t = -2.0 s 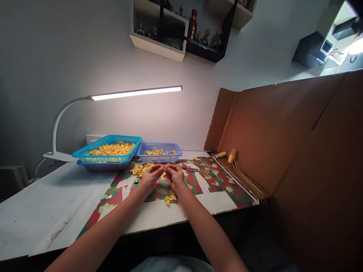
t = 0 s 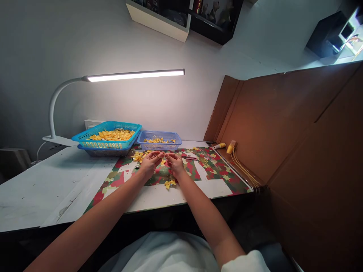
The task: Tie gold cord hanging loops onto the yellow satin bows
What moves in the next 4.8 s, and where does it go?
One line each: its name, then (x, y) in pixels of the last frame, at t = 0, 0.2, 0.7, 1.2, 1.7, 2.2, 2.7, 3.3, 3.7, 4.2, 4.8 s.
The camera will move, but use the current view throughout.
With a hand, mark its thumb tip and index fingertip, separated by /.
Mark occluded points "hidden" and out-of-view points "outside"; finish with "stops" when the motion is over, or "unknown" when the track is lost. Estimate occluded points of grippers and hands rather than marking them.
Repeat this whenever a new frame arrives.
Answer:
left hand: (157, 150)/(159, 150) (159, 150)/(161, 150) (159, 150)/(161, 150) (159, 151)/(160, 150) (167, 158)/(165, 156) (167, 159)/(165, 159) (165, 158)/(164, 157) (165, 157)/(162, 157) (165, 159)/(164, 158) (162, 155)/(162, 156) (161, 153)/(161, 154)

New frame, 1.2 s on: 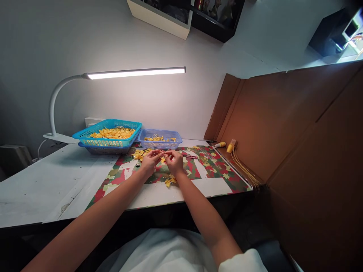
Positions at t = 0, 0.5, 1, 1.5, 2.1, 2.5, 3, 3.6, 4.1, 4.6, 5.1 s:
left hand: (159, 149)/(160, 148) (167, 157)/(165, 155) (167, 158)/(165, 157) (165, 156)/(164, 155) (165, 155)/(163, 155) (165, 157)/(164, 156) (163, 153)/(162, 154) (161, 151)/(162, 152) (161, 151)/(161, 152) (163, 153)/(163, 153) (163, 154)/(162, 156)

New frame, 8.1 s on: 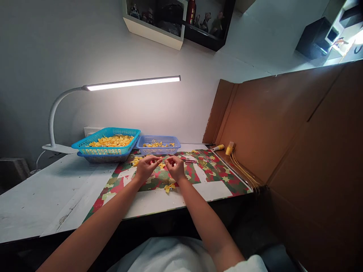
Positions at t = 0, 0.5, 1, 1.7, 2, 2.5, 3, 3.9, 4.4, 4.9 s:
yellow satin bow with small bell: (169, 187) (169, 187) (169, 187) (169, 187) (169, 187) (169, 187) (170, 181) (170, 176) stops
gold cord loop: (164, 158) (163, 159) (163, 159) (164, 160) (164, 161) (170, 176) (171, 178) (171, 175) stops
left hand: (162, 159)/(161, 161) (162, 158)/(160, 161) (161, 158)/(159, 161) (165, 162)/(163, 162) (164, 161)/(163, 162) (169, 190)/(166, 187) (172, 185)/(168, 184) (174, 178)/(170, 178) (172, 175)/(170, 174) (171, 175)/(170, 176)
right hand: (166, 161)/(165, 164) (163, 161)/(163, 162) (163, 161)/(163, 164) (165, 160)/(165, 164) (162, 159)/(164, 164) (172, 173)/(178, 176) (170, 180)/(176, 182) (171, 176)/(173, 178) stops

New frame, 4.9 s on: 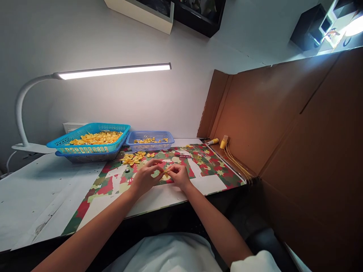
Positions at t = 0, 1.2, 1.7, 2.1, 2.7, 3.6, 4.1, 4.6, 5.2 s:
yellow satin bow with small bell: (166, 172) (165, 174) (164, 174) (164, 176) (154, 170) (159, 166) (160, 173) (159, 179) (164, 178)
gold cord loop: (166, 171) (165, 172) (165, 172) (164, 174) hidden hidden hidden hidden (157, 182)
left hand: (164, 172)/(163, 173) (167, 172)/(161, 177) (163, 174)/(161, 179) (161, 177)/(160, 179) (154, 171)/(156, 174) (162, 167)/(154, 168) (161, 172)/(155, 175) (161, 180)/(154, 183) (164, 177)/(160, 178)
right hand: (166, 171)/(167, 175) (167, 170)/(169, 179) (166, 172)/(163, 175) (166, 173)/(165, 177) (188, 183)/(187, 189) (165, 174)/(158, 177) (172, 162)/(173, 163) (168, 158)/(172, 163) (183, 192)/(181, 198)

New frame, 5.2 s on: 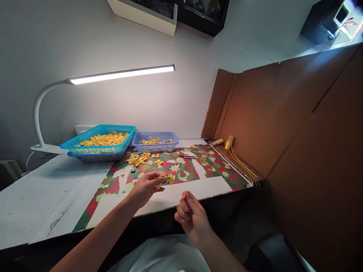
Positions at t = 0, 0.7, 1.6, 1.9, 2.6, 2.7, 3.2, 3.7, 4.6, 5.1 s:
yellow satin bow with small bell: (168, 179) (170, 195) (170, 237) (157, 221) (156, 191) (157, 191) (159, 185) (160, 186) (160, 188) (159, 190)
gold cord loop: (161, 183) (158, 195) (155, 238) (141, 224) (144, 195) (147, 193) (150, 187) (151, 186) (150, 189) (149, 191)
left hand: (168, 179)/(164, 179) (168, 192)/(167, 195) (166, 234)/(163, 237) (152, 221)/(148, 227) (157, 195)/(152, 196) (159, 191)/(155, 192) (156, 186)/(153, 188) (157, 187)/(153, 188) (156, 189)/(152, 192) (156, 191)/(150, 196)
right hand: (187, 194)/(185, 200) (188, 197)/(186, 203) (148, 180)/(151, 187) (164, 159)/(165, 163) (163, 198)/(159, 202) (162, 194)/(157, 197) (168, 183)/(166, 188) (165, 189)/(165, 196) stops

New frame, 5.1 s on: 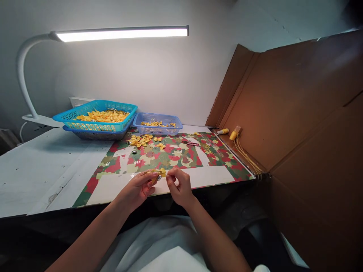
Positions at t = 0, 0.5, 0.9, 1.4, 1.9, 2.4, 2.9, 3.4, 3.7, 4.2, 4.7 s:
yellow satin bow with small bell: (162, 174) (163, 174) (162, 174) (162, 175) (163, 175) (163, 175) (163, 175) (163, 176) (162, 175) (162, 172) (162, 166)
gold cord loop: (151, 174) (151, 173) (152, 172) (152, 172) (153, 173) (150, 173) (151, 173) (151, 173) (151, 172) (155, 172) (158, 166)
left hand: (159, 175)/(152, 179) (160, 176)/(156, 177) (158, 175)/(154, 176) (159, 176)/(154, 177) (161, 175)/(157, 178) (161, 176)/(156, 179) (160, 176)/(156, 178) (161, 175)/(157, 177) (161, 174)/(156, 178) (164, 172)/(158, 174) (164, 168)/(159, 168)
right hand: (169, 176)/(168, 182) (167, 177)/(166, 182) (165, 176)/(165, 181) (165, 177)/(165, 182) (167, 178)/(169, 184) (165, 177)/(167, 183) (165, 178)/(167, 183) (167, 177)/(170, 183) (164, 176)/(164, 181) (165, 172)/(163, 175) (166, 167)/(162, 166)

